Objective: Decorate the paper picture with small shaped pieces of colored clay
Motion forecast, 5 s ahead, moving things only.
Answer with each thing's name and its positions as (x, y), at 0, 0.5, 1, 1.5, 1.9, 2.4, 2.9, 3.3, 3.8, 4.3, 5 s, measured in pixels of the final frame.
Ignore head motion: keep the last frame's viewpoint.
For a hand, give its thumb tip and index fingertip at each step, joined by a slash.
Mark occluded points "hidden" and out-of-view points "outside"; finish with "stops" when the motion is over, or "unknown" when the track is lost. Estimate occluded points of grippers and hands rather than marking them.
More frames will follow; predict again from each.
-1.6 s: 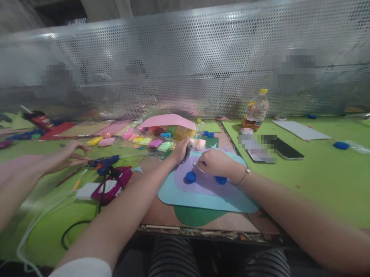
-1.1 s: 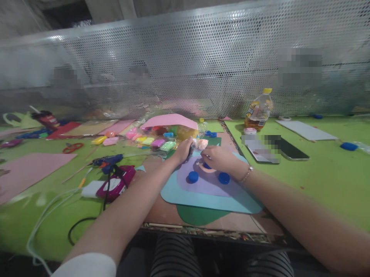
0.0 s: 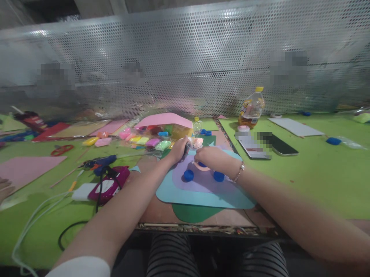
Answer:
black clay in clear plastic bag: (187, 147) (187, 147) (187, 147) (188, 147) (186, 147) (184, 149) (188, 152) (189, 158) (189, 149) (194, 154) (192, 145)
left hand: (186, 136)/(191, 149) (186, 135)/(191, 150) (186, 136)/(192, 150) (188, 137)/(191, 151) (186, 136)/(189, 150) (182, 131)/(193, 146) (193, 136)/(196, 148) (202, 139)/(200, 154) (194, 134)/(197, 138) (203, 141)/(201, 149) (193, 134)/(198, 147)
right hand: (200, 161)/(203, 164) (198, 162)/(202, 163) (199, 162)/(203, 164) (198, 163)/(203, 164) (209, 150)/(205, 151) (203, 144)/(198, 142) (197, 149)/(191, 146) (195, 155)/(193, 155) (197, 146)/(192, 138) (197, 146)/(199, 150) (202, 137)/(199, 137)

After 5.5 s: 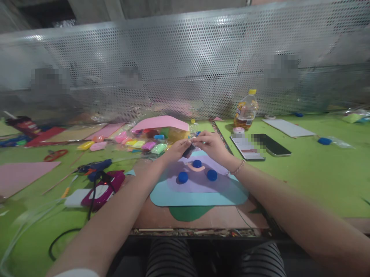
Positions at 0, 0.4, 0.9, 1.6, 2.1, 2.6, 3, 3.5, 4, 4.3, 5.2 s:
left hand: (193, 140)/(193, 152) (196, 141)/(196, 153) (194, 140)/(196, 151) (192, 138)/(194, 152) (192, 138)/(194, 153) (190, 137)/(192, 153) (185, 136)/(184, 150) (189, 152)/(182, 154) stops
right hand: (194, 142)/(191, 143) (194, 142)/(195, 147) (196, 142)/(196, 145) (198, 138)/(198, 143) (196, 138)/(198, 143) (201, 133)/(200, 138) (199, 137)/(201, 141) (192, 152)/(193, 154) (189, 159)/(188, 164) (189, 159)/(187, 163) (191, 157)/(190, 160)

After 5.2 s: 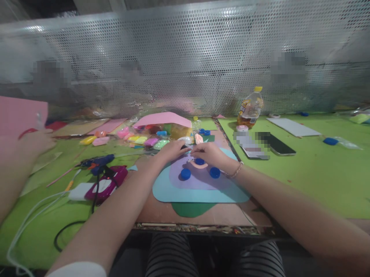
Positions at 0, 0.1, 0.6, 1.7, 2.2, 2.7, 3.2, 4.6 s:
right hand: (194, 154)/(192, 157) (193, 152)/(195, 157) (188, 153)/(193, 159) (189, 159)/(194, 162) (190, 159)/(193, 161) (195, 156)/(193, 158) (197, 160)/(192, 165) (195, 165)/(192, 166)

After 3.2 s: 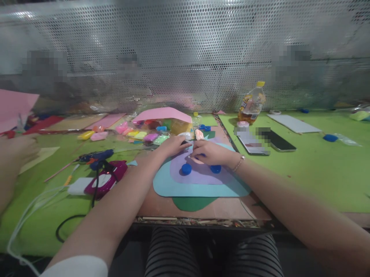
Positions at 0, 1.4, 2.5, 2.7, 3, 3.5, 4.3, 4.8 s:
black clay in clear plastic bag: (186, 142) (185, 142) (193, 142) (190, 142) (189, 142) (189, 136) (195, 143) (211, 137)
left hand: (191, 145)/(184, 146) (191, 145)/(184, 146) (198, 132)/(196, 143) (196, 129)/(196, 139) (195, 129)/(194, 141) (189, 121)/(193, 133) (197, 129)/(198, 136) (160, 128)/(161, 127)
right hand: (197, 156)/(192, 161) (195, 160)/(192, 162) (199, 139)/(200, 139) (200, 137)/(198, 136) (198, 136)/(194, 138) (201, 132)/(201, 129) (201, 134)/(206, 143) (218, 134)/(219, 131)

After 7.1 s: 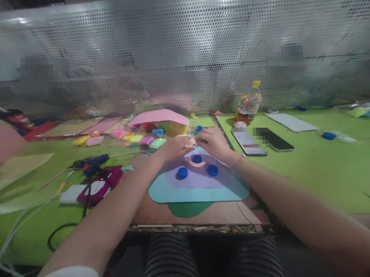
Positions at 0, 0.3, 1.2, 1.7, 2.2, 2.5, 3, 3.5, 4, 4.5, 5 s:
peach clay in clear plastic bag: (190, 143) (189, 142) (186, 139) (187, 142) (181, 143) (182, 143) hidden hidden hidden hidden (180, 146)
small piece of peach clay: hidden hidden (198, 134) (195, 139) (197, 139) (194, 141) stops
left hand: (193, 148)/(189, 146) (193, 146)/(189, 146) (192, 141)/(182, 145) (195, 142)/(187, 147) (185, 143)/(180, 144) (187, 146)/(183, 141) (196, 147)/(192, 147) (195, 145)/(189, 146) (194, 144)/(189, 143) (193, 146)/(190, 143) (186, 152)/(184, 145)
right hand: (197, 141)/(195, 144) (198, 139)/(196, 142) (200, 134)/(198, 137) (197, 139)/(195, 143) (198, 141)/(194, 139) (197, 144)/(194, 145) (192, 144)/(195, 150) (193, 144)/(191, 150) (192, 144)/(188, 148) (197, 144)/(191, 144) (194, 145)/(192, 146)

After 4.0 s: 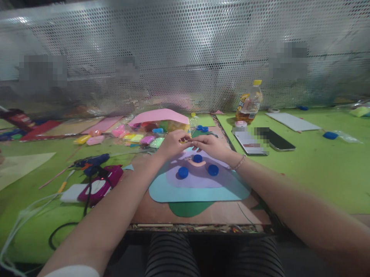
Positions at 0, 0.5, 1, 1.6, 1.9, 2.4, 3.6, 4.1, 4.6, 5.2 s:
small piece of peach clay: (191, 142) (192, 142) (193, 142) (188, 145) (186, 152) (187, 153) (191, 138) (193, 137) (193, 139) (191, 141)
left hand: (194, 143)/(190, 143) (193, 145)/(190, 143) (186, 152)/(184, 145) (181, 147)/(179, 138) (180, 145)/(180, 138) (180, 145)/(180, 138) (191, 138)/(193, 138) (194, 139)/(195, 138) (194, 142)/(195, 140) (192, 143)/(193, 142)
right hand: (193, 144)/(188, 147) (197, 143)/(191, 143) (195, 145)/(192, 145) (192, 149)/(188, 150) (189, 152)/(186, 156) (190, 155)/(187, 156) (193, 142)/(191, 142) (194, 139)/(190, 137) (194, 139)/(191, 141) (193, 142)/(190, 143)

